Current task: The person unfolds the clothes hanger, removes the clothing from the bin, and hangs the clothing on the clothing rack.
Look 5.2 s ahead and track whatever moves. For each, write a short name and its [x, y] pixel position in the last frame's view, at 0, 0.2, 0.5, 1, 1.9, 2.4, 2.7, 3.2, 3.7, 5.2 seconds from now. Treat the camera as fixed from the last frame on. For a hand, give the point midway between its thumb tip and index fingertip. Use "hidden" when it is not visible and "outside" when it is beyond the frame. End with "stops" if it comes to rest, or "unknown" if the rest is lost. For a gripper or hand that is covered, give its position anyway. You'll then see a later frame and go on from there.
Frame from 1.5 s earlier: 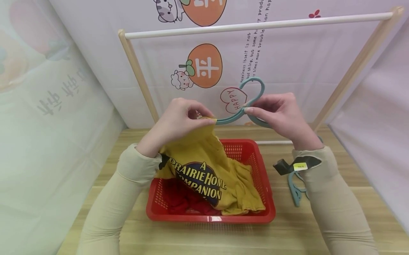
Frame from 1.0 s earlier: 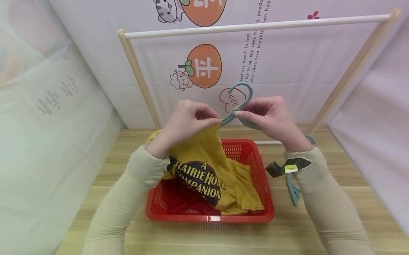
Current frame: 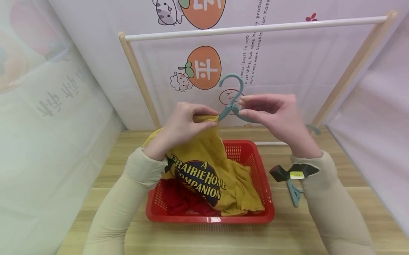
yellow printed T-shirt: [198, 178] [198, 180] [197, 179] [198, 179] [197, 179] [199, 172] [202, 168] [206, 169] [207, 171] [210, 168]
teal folding clothes hanger: [231, 106] [223, 98] [219, 95] [221, 98] [217, 102] [208, 106] [204, 106] [203, 107] [210, 108] [195, 120]
left hand: [222, 119] [216, 114] [213, 112] [214, 114] [210, 118] [203, 121] [200, 122] [201, 123] [207, 125] [192, 134]
right hand: [246, 108] [254, 112] [249, 128] [230, 138] [233, 144] [257, 132] [271, 128] [276, 124] [271, 126] [285, 118]

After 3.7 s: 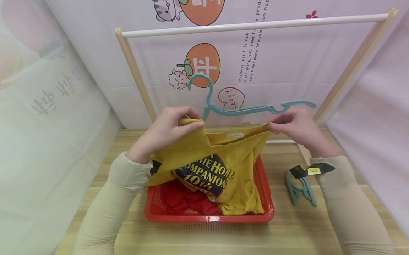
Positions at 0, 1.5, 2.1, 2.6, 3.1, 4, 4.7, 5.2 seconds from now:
yellow printed T-shirt: [206, 170] [210, 167] [214, 165] [208, 165] [210, 162] [210, 168] [207, 169] [204, 165]
teal folding clothes hanger: [209, 106] [194, 119] [202, 114] [198, 106] [200, 111] [216, 114] [210, 106] [224, 94]
left hand: [206, 124] [191, 133] [201, 126] [203, 114] [205, 118] [217, 121] [209, 115] [191, 108]
right hand: [271, 125] [285, 117] [287, 115] [284, 116] [289, 118] [246, 114] [237, 119] [251, 110]

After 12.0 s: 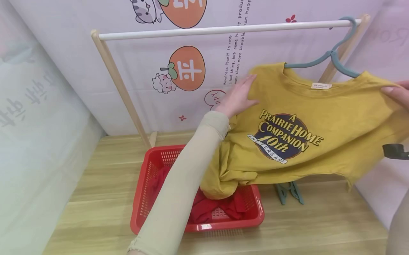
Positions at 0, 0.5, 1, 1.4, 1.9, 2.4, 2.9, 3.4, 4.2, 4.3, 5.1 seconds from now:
yellow printed T-shirt: [288, 135] [285, 134] [282, 134] [282, 134] [282, 134] [278, 133] [284, 128] [305, 125] stops
left hand: [262, 88] [249, 92] [194, 111] [164, 150] [157, 194] [157, 201] stops

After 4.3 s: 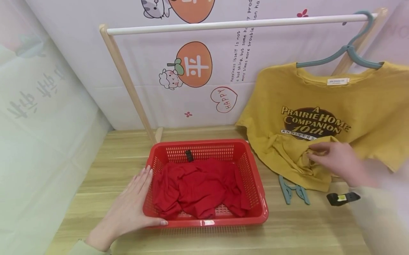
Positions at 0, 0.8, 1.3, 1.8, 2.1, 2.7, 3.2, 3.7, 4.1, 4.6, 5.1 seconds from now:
teal folding clothes hanger: [293, 188] [293, 188] [293, 188] [293, 188] [293, 188] [293, 188] [293, 188] [277, 189] [281, 195] [290, 201] [298, 197]
right hand: [311, 152] [273, 162] [270, 158] [271, 129] [272, 136] [298, 164] [291, 186] [287, 186] [292, 194] [302, 198] [310, 193]

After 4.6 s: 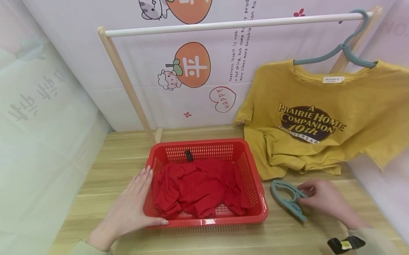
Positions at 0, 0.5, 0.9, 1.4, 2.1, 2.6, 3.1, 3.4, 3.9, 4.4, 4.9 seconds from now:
teal folding clothes hanger: [288, 198] [296, 193] [295, 179] [279, 154] [249, 141] [234, 144] [226, 143] [224, 144] [219, 146] [216, 147] [213, 143]
right hand: [301, 196] [309, 190] [309, 176] [292, 153] [262, 140] [246, 143] [239, 142] [237, 142] [232, 144] [226, 144] [223, 142]

